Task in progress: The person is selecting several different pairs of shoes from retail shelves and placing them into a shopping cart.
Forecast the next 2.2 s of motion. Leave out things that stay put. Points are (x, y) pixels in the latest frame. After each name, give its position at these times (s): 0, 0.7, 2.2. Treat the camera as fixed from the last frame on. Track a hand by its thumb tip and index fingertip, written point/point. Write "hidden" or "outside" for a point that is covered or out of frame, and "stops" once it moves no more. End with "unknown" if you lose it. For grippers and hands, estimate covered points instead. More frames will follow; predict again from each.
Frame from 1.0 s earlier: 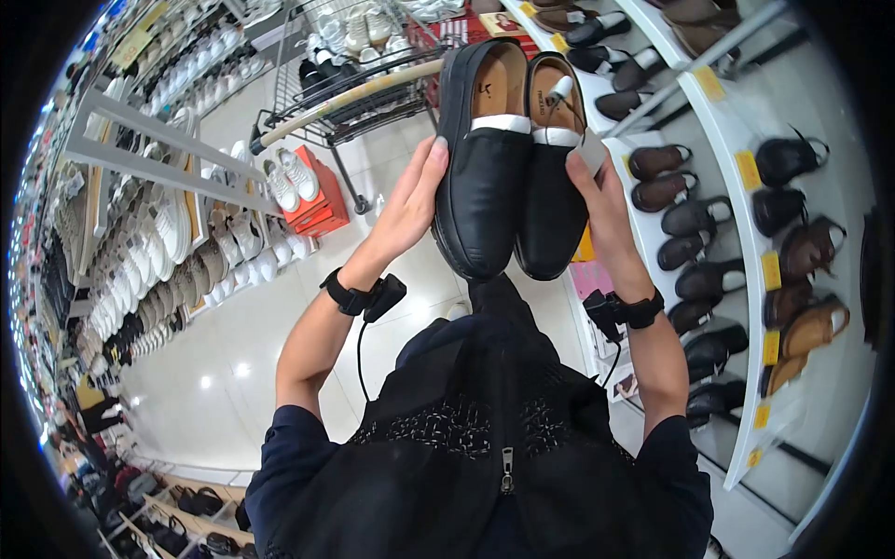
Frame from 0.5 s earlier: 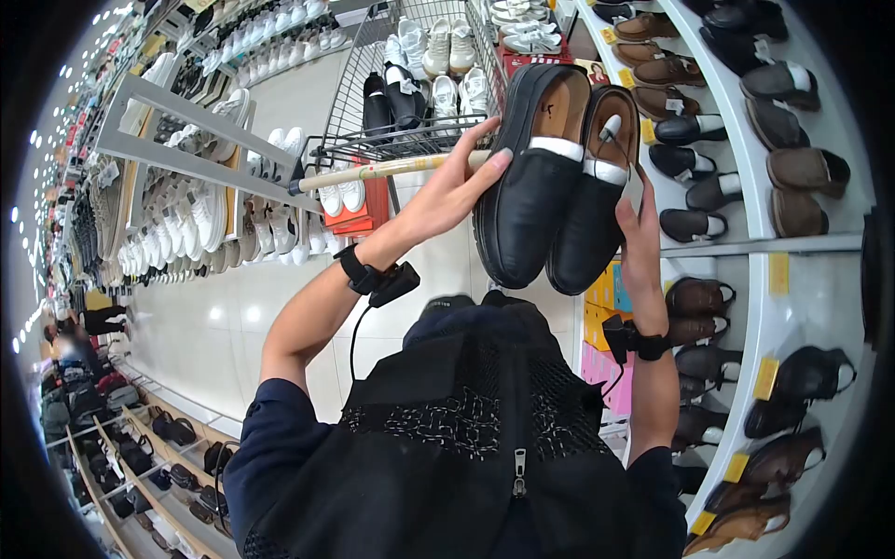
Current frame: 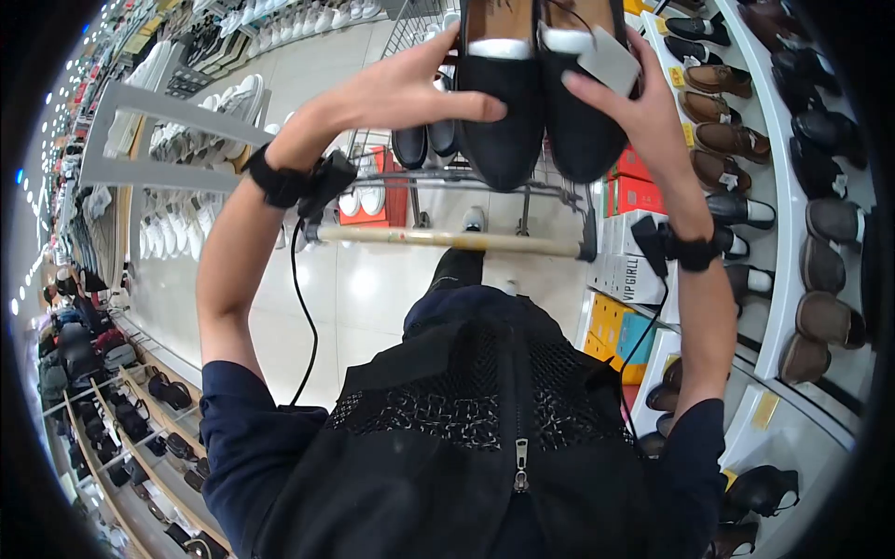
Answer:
black slip-on shoe with white band: (499, 91) (449, 52) outside
black slip-on shoe with white band and tag: (585, 87) (474, 9) outside
left hand: (494, 112)/(489, 44) (459, 45)/(440, 42) (411, 4)/(424, 12)
right hand: (573, 87)/(615, 31) (482, 25)/(489, 28) (452, 36)/(458, 41)

